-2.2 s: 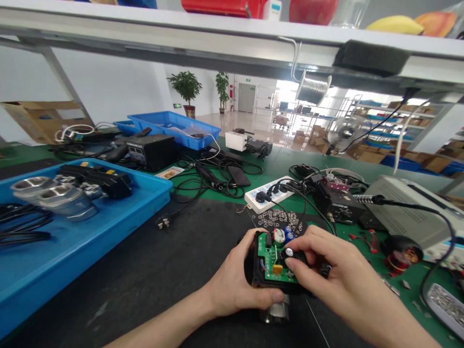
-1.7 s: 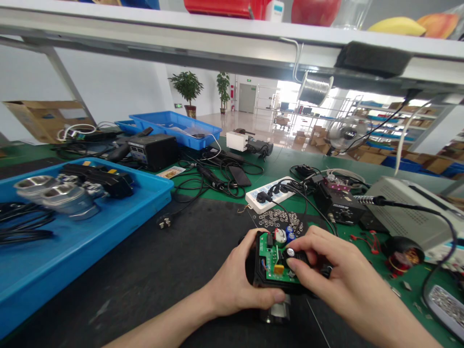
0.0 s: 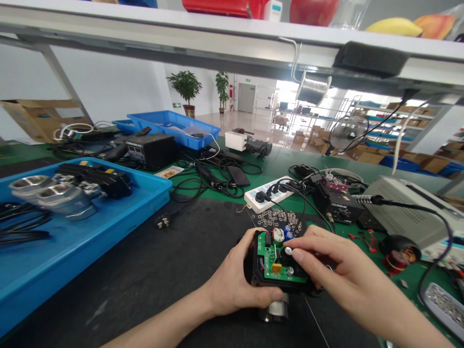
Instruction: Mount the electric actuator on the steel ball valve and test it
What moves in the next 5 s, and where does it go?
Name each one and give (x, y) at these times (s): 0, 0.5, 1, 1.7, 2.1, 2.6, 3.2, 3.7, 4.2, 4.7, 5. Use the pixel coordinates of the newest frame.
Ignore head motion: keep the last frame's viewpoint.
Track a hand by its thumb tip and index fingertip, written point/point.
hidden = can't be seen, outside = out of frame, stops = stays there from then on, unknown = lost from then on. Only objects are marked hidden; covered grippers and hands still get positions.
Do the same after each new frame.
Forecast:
electric actuator on steel ball valve: (278, 269) (278, 269) (278, 269) (277, 269) (278, 269) (278, 268) (278, 268) (278, 269) (277, 255) (277, 247) (277, 241)
left hand: (284, 301)/(274, 241) (283, 301)/(274, 241) (284, 299)/(275, 241) (283, 301)/(275, 241) (284, 299)/(275, 241) (284, 300)/(275, 241) (284, 299)/(275, 241) (284, 300)/(275, 241) (283, 265)/(275, 225) (281, 243)/(274, 219) (279, 234)/(273, 219)
right hand: (294, 254)/(287, 259) (299, 257)/(286, 253) (294, 258)/(287, 254) (294, 259)/(288, 256) (294, 259)/(289, 256) (295, 260)/(289, 256) (294, 259)/(289, 256) (294, 260)/(287, 256) (286, 234)/(284, 230) (282, 218)/(281, 216) (280, 211)/(278, 213)

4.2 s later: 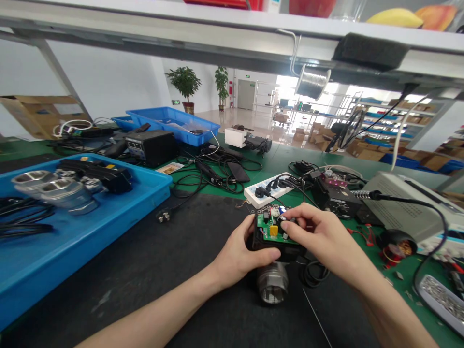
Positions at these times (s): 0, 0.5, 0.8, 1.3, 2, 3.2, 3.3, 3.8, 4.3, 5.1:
electric actuator on steel ball valve: (276, 246) (276, 239) (275, 234) (276, 235) stops
left hand: (281, 255)/(274, 218) (279, 235)/(273, 213) (277, 227)/(273, 213) stops
right hand: (284, 226)/(283, 223) (280, 211)/(280, 210) (279, 205)/(277, 207) (279, 206)/(276, 208) stops

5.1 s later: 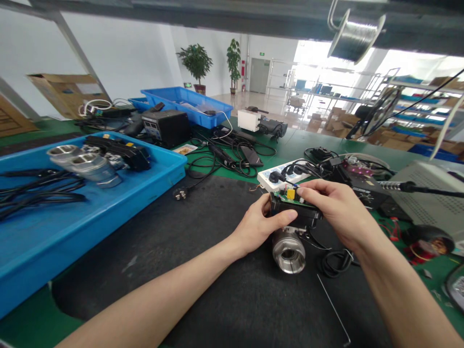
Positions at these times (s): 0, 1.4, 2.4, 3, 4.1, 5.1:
electric actuator on steel ball valve: (292, 221) (292, 222) (292, 222) (292, 222) (292, 222) (287, 233)
left hand: (296, 213)/(289, 197) (296, 213)/(289, 197) (296, 213)/(289, 196) (296, 213)/(289, 197) (296, 214)/(289, 197) (291, 246)/(288, 205)
right hand: (297, 190)/(295, 191) (296, 190)/(296, 191) (297, 190)/(296, 189) (297, 189)/(296, 191) (296, 190)/(296, 190) (298, 212)/(298, 210)

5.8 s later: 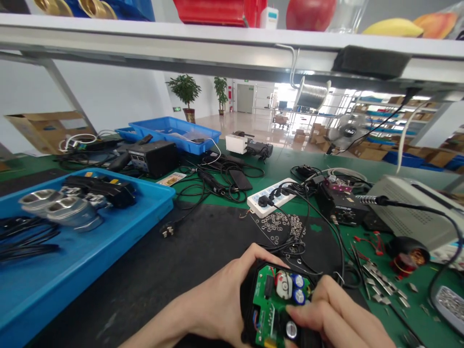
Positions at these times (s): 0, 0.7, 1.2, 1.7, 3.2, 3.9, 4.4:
electric actuator on steel ball valve: (280, 309) (282, 258) (284, 245) (284, 245) (282, 250) (290, 285) (276, 270)
left hand: outside/(279, 267) (288, 265)/(281, 229) (286, 237)/(283, 225) (287, 239)/(283, 225) (285, 252)/(281, 220) (294, 318)/(283, 247) (257, 263)/(256, 242)

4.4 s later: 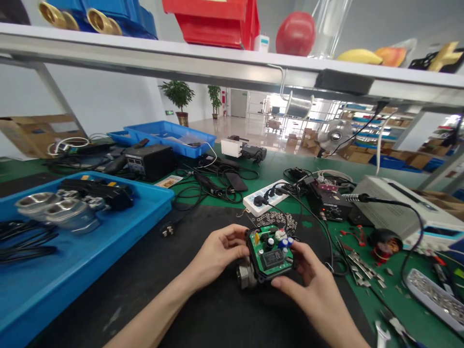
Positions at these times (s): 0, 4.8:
electric actuator on steel ball valve: (270, 257) (264, 296)
left hand: (253, 251)/(252, 235) outside/(257, 253)

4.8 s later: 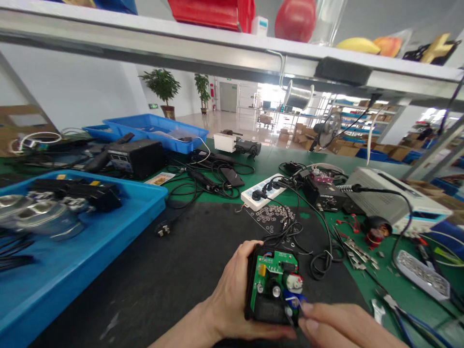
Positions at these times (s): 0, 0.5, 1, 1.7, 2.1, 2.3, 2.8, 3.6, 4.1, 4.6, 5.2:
electric actuator on steel ball valve: (274, 287) (273, 283) (273, 283) (272, 277) (270, 272) (270, 273) (270, 274) (272, 278) (270, 275) stops
long thin hex key: hidden hidden (290, 291) (289, 280) (284, 272) (284, 274) (283, 281) (280, 243) (284, 248) (297, 275) (285, 280)
left hand: (287, 342)/(265, 245) (285, 339)/(261, 243) (288, 339)/(262, 241) (288, 330)/(259, 238) (286, 323)/(256, 235) (287, 321)/(257, 235) (287, 323)/(255, 235) (289, 334)/(258, 239) (287, 330)/(256, 237) stops

